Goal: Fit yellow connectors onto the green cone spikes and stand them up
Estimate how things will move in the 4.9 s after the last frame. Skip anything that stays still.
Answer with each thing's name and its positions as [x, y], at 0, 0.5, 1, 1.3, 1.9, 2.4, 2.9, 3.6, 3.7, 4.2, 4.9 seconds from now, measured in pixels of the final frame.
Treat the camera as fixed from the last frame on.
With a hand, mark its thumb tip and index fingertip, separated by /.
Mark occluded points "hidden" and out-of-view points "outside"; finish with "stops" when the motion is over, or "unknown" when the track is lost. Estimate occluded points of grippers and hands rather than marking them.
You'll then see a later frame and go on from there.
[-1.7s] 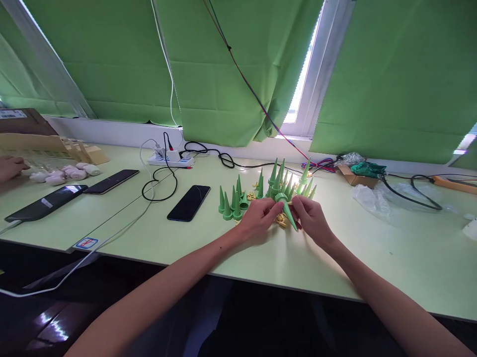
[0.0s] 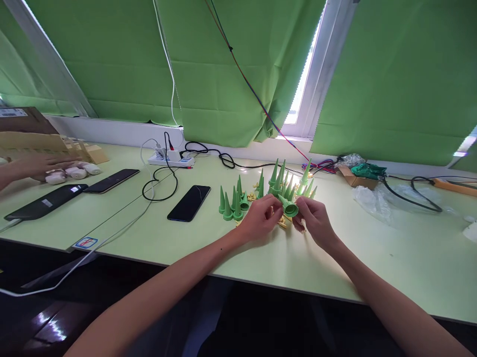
left hand: [284, 210]/[279, 214] [284, 203]/[275, 219] [289, 210]/[280, 217] [289, 213]/[282, 217] [285, 212]/[288, 206] [285, 205]/[278, 220] [290, 211]/[280, 218] [289, 219]/[288, 208] [288, 219]/[289, 209] [280, 215]/[283, 207] [278, 200]/[274, 215]

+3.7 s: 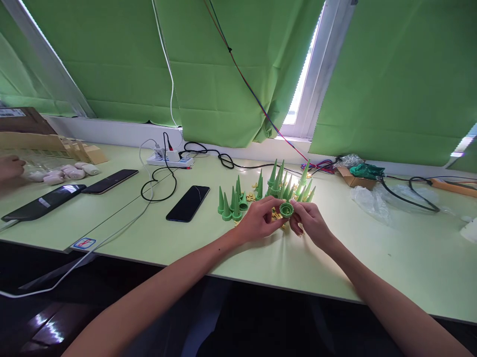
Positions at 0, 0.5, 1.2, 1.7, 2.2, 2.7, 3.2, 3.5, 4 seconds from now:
green cone spike: [287, 211] [287, 211] [282, 203] [281, 202] [283, 206] [285, 206] [286, 213] stops
left hand: [287, 219]/[287, 210] [279, 216]/[282, 208] [276, 200]/[272, 215] [283, 209]/[275, 212] [286, 216]/[282, 214] [286, 213]/[282, 205] [285, 208]/[269, 220] [287, 210]/[275, 219] [290, 222]/[285, 213]

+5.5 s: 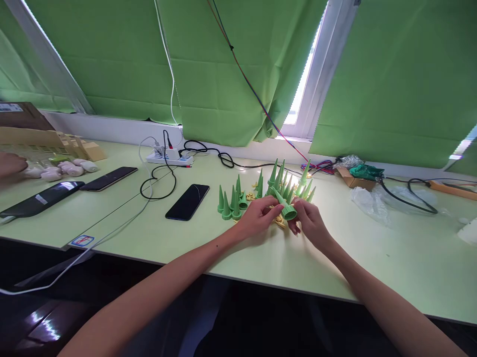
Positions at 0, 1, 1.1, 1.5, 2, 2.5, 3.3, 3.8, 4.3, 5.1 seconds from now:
left hand: [285, 206]/[276, 218] [281, 213]/[287, 208] [280, 214]/[288, 207] [283, 213]/[292, 202] [283, 206]/[274, 222] [286, 212]/[275, 219] [286, 216]/[289, 206] [287, 211]/[281, 219] [285, 207]/[272, 221] [287, 219]/[281, 220]
right hand: [295, 201]/[296, 218] [291, 199]/[296, 227] [291, 198]/[297, 228] [297, 195]/[298, 219] [295, 199]/[297, 218] [294, 200]/[297, 220] [295, 198]/[301, 227] [298, 196]/[298, 217] [291, 202]/[295, 219] [287, 201]/[297, 227]

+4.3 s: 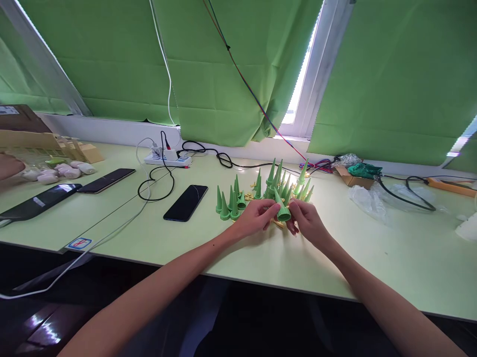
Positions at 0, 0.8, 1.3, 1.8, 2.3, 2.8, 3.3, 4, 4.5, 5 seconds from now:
left hand: [283, 206]/[270, 221] [285, 218]/[279, 220] [280, 214]/[286, 206] [285, 207]/[273, 221] [287, 219]/[276, 219] [281, 215]/[280, 209] [279, 202]/[273, 217] [283, 211]/[276, 218] [283, 207]/[280, 210] [280, 201]/[278, 217]
right hand: [289, 201]/[293, 218] [285, 201]/[295, 226] [288, 197]/[295, 225] [292, 196]/[296, 217] [291, 198]/[298, 222] [291, 198]/[298, 224] [291, 199]/[294, 216] [287, 202]/[293, 218] [285, 202]/[292, 220] [274, 219]/[291, 228]

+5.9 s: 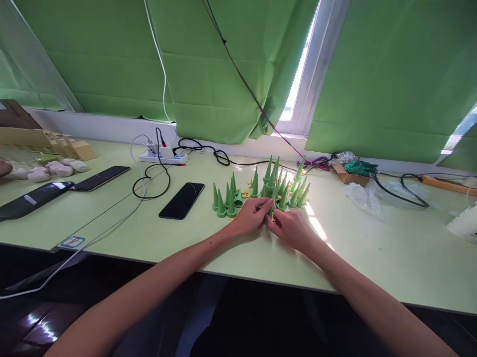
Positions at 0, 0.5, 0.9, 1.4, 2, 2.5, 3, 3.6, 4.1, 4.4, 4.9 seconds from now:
green cone spike: [271, 210] [271, 210] [267, 208] [264, 206] [261, 203] stops
small yellow connector: hidden hidden hidden hidden hidden [272, 213] [272, 213] [272, 212] [276, 198] stops
left hand: [274, 201]/[265, 216] [274, 200]/[272, 214] [275, 202]/[270, 207] [272, 206]/[267, 209] [268, 202]/[264, 206] [267, 197]/[262, 196] [269, 198]/[264, 196] [269, 198]/[264, 196] [272, 200]/[276, 195] [273, 203]/[275, 198] [273, 202]/[272, 200]
right hand: [268, 217]/[278, 228] [266, 218]/[279, 228] [274, 213]/[285, 224] [282, 209]/[281, 213] [282, 212]/[276, 211] [276, 214]/[273, 215] [275, 214]/[274, 215] [276, 213]/[277, 218] [278, 202]/[278, 203] stops

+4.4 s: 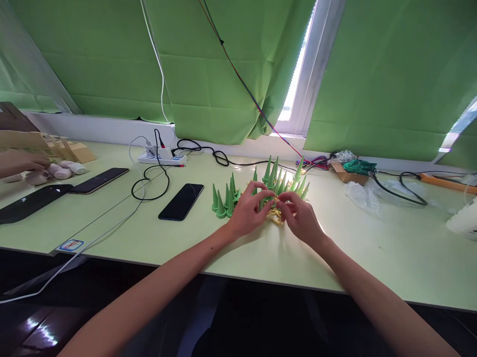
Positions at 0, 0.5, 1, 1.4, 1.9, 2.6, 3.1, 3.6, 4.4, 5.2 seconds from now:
left hand: [273, 203]/[275, 198] [272, 202]/[272, 200] [270, 200]/[272, 200] [270, 198]/[269, 191] [275, 208]/[267, 214] [271, 194]/[266, 203] [267, 190]/[265, 201] [268, 190]/[264, 201] [271, 193]/[266, 204] [273, 195]/[268, 206]

